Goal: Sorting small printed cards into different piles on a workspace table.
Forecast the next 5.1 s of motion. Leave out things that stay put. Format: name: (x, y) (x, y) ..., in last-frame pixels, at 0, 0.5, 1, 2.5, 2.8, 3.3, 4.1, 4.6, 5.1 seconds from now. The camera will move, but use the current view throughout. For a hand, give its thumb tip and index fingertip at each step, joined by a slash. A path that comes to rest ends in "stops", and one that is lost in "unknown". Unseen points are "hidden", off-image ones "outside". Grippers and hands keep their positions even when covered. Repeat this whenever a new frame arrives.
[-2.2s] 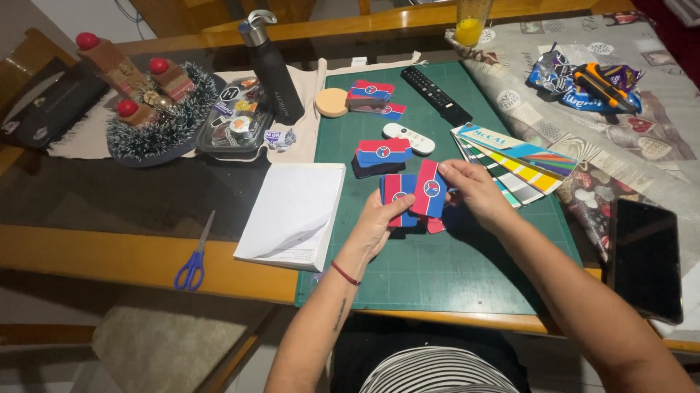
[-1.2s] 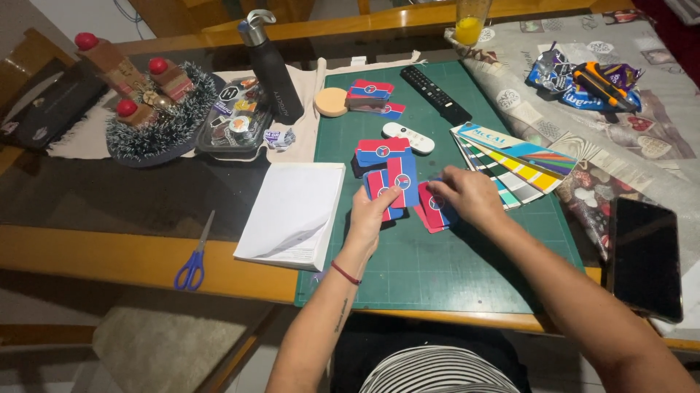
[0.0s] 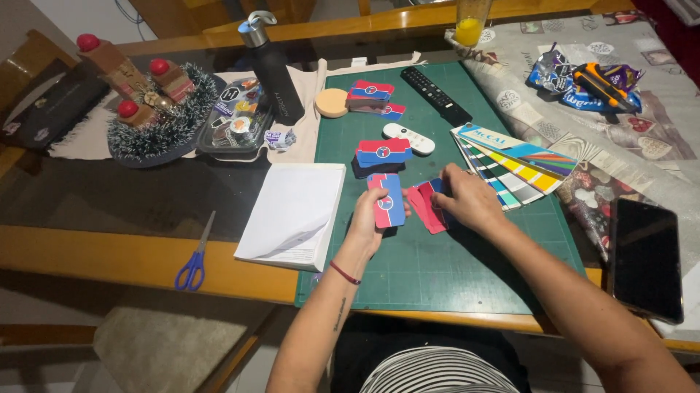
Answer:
red and blue card: hidden hidden hidden hidden hidden hidden (416, 192) (420, 192) (444, 192)
left hand: (389, 187)/(394, 187) (410, 196)/(403, 189) (412, 193)/(407, 191) (394, 179)/(397, 188) (420, 198)/(413, 196) (416, 198)/(405, 187) (410, 195)/(398, 187) (413, 195)/(401, 185) (406, 190)/(399, 190)
right hand: (434, 199)/(444, 184) (420, 182)/(426, 181) (419, 187)/(419, 197) (433, 177)/(427, 180) (427, 184)/(426, 189) (423, 186)/(432, 198) (426, 185)/(424, 168) (428, 183)/(431, 171) (445, 182)/(443, 172)

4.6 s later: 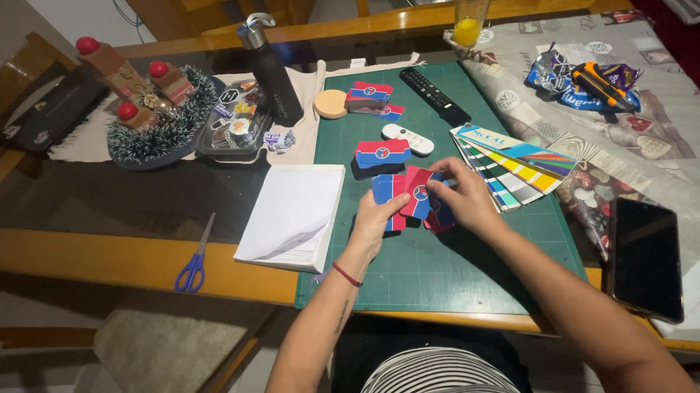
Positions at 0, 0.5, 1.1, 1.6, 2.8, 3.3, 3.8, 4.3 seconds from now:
red and blue card: (419, 193) (443, 193) hidden hidden hidden hidden hidden hidden
red and blue card: hidden hidden hidden hidden (413, 214) (419, 207) (418, 199) (438, 198)
left hand: (413, 196)/(401, 186) (405, 191)/(399, 191) (397, 185)/(399, 191) (395, 195)/(396, 193) (418, 206)/(409, 195) (413, 198)/(404, 192) (416, 199)/(405, 193) (399, 186)/(394, 189)
right hand: (427, 184)/(430, 172) (444, 183)/(442, 172) (439, 182)/(438, 171) (441, 187)/(449, 175) (416, 199)/(421, 201) (419, 189)/(416, 186) (420, 185)/(423, 199) (437, 183)/(438, 179)

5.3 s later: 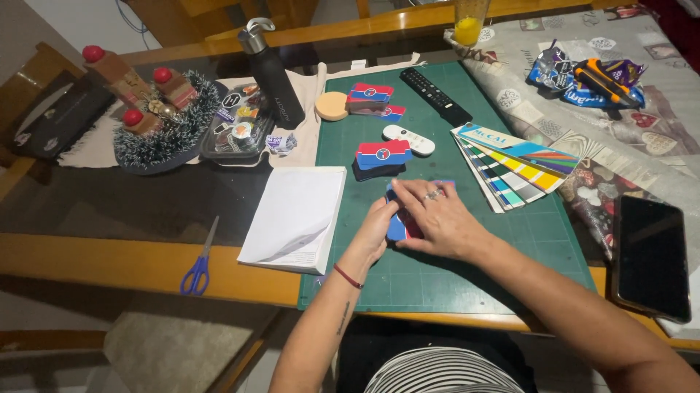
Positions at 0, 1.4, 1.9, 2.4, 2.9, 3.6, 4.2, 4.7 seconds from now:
hand-sized deck of red and blue cards: (400, 214) (394, 202) (392, 201) (391, 202) (396, 201) (389, 202) (395, 204) (401, 210)
red and blue card: hidden (421, 200) (434, 194) (441, 201) (441, 202) hidden hidden hidden
red and blue card: hidden hidden hidden hidden hidden (423, 196) (440, 199) hidden
left hand: (409, 197)/(415, 194) (413, 196)/(406, 190) (406, 189)/(402, 191) (392, 186)/(405, 194) (406, 191)/(403, 189) (406, 189)/(399, 188) (401, 190)/(400, 189) (418, 204)/(407, 197)
right hand: (397, 248)/(394, 182) (425, 186)/(420, 189) (433, 180)/(436, 185) (441, 187)/(456, 185) (439, 188)/(454, 171) (421, 186)/(419, 182) (443, 190)/(450, 179) (415, 197)/(418, 198)

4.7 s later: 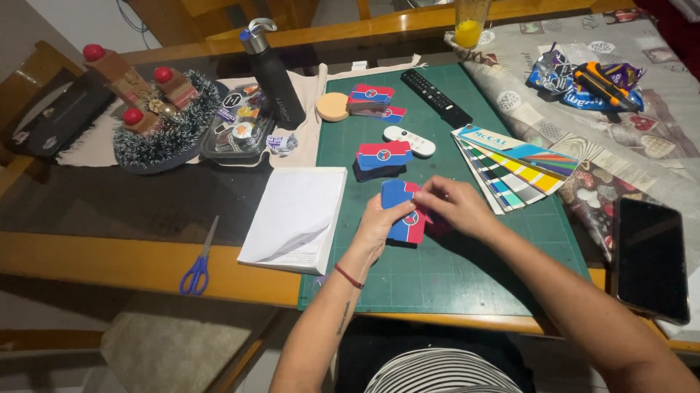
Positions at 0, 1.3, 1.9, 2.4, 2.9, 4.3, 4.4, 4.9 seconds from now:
hand-sized deck of red and blue cards: (401, 211) (395, 207) (389, 203) (390, 207) (400, 209) (392, 199) (393, 199) (401, 203)
red and blue card: (410, 216) (422, 196) (441, 194) (440, 200) hidden hidden hidden hidden
red and blue card: hidden hidden hidden hidden (406, 217) (438, 203) (438, 204) hidden
left hand: (419, 205)/(408, 198) (417, 200)/(405, 192) (401, 187)/(396, 190) (394, 188)/(400, 195) (407, 197)/(407, 195) (404, 191)/(397, 189) (406, 192)/(399, 191) (418, 201)/(407, 196)
right hand: (416, 198)/(419, 199) (428, 183)/(427, 194) (442, 181)/(445, 175) (441, 189)/(448, 174) (422, 190)/(427, 168) (433, 196)/(429, 180) (433, 199)/(432, 181) (419, 198)/(428, 192)

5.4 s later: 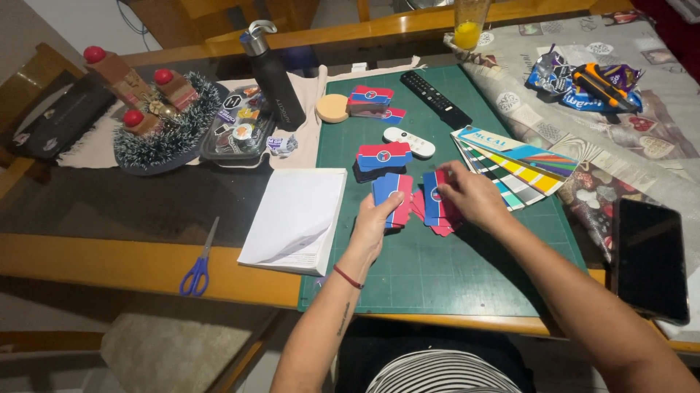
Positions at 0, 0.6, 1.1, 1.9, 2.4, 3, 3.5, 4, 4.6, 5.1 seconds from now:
red and blue card: hidden hidden (416, 197) (437, 202) hidden hidden hidden hidden hidden hidden
red and blue card: hidden hidden hidden hidden hidden (410, 211) (434, 200) (436, 203) hidden hidden
red and blue card: hidden hidden hidden hidden hidden hidden hidden hidden (408, 210) (434, 200)
left hand: (404, 190)/(398, 192) (418, 201)/(409, 201) (417, 194)/(410, 198) (391, 189)/(401, 196) (407, 194)/(402, 193) (417, 202)/(406, 197) (393, 184)/(398, 193) (398, 192)/(399, 193) (413, 200)/(405, 197) (388, 189)/(397, 191)
right hand: (441, 189)/(440, 170) (419, 202)/(427, 197) (424, 190)/(431, 186) (441, 194)/(441, 181) (426, 188)/(428, 180) (420, 198)/(421, 198) (439, 185)/(433, 176) (433, 182)/(436, 174) (418, 200)/(423, 195) (439, 189)/(433, 177)

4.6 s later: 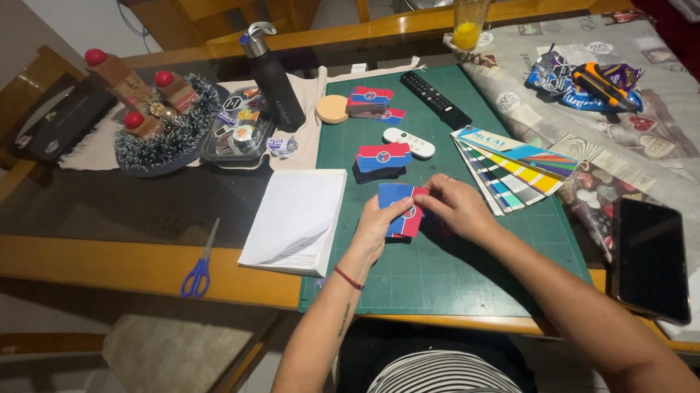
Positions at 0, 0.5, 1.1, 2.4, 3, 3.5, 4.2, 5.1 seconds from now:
red and blue card: (408, 211) (434, 201) hidden hidden hidden hidden hidden hidden
left hand: (413, 200)/(405, 197) (388, 190)/(397, 192) (410, 199)/(404, 195) (402, 193)/(399, 190) (400, 191)/(401, 194) (411, 193)/(411, 192) (411, 201)/(414, 200) (413, 200)/(410, 200)
right hand: (418, 201)/(423, 195) (439, 189)/(433, 177) (419, 194)/(422, 180) (436, 191)/(432, 171) (441, 195)/(443, 180) (392, 258)/(389, 188) (411, 238)/(394, 181) (407, 216)/(408, 175)

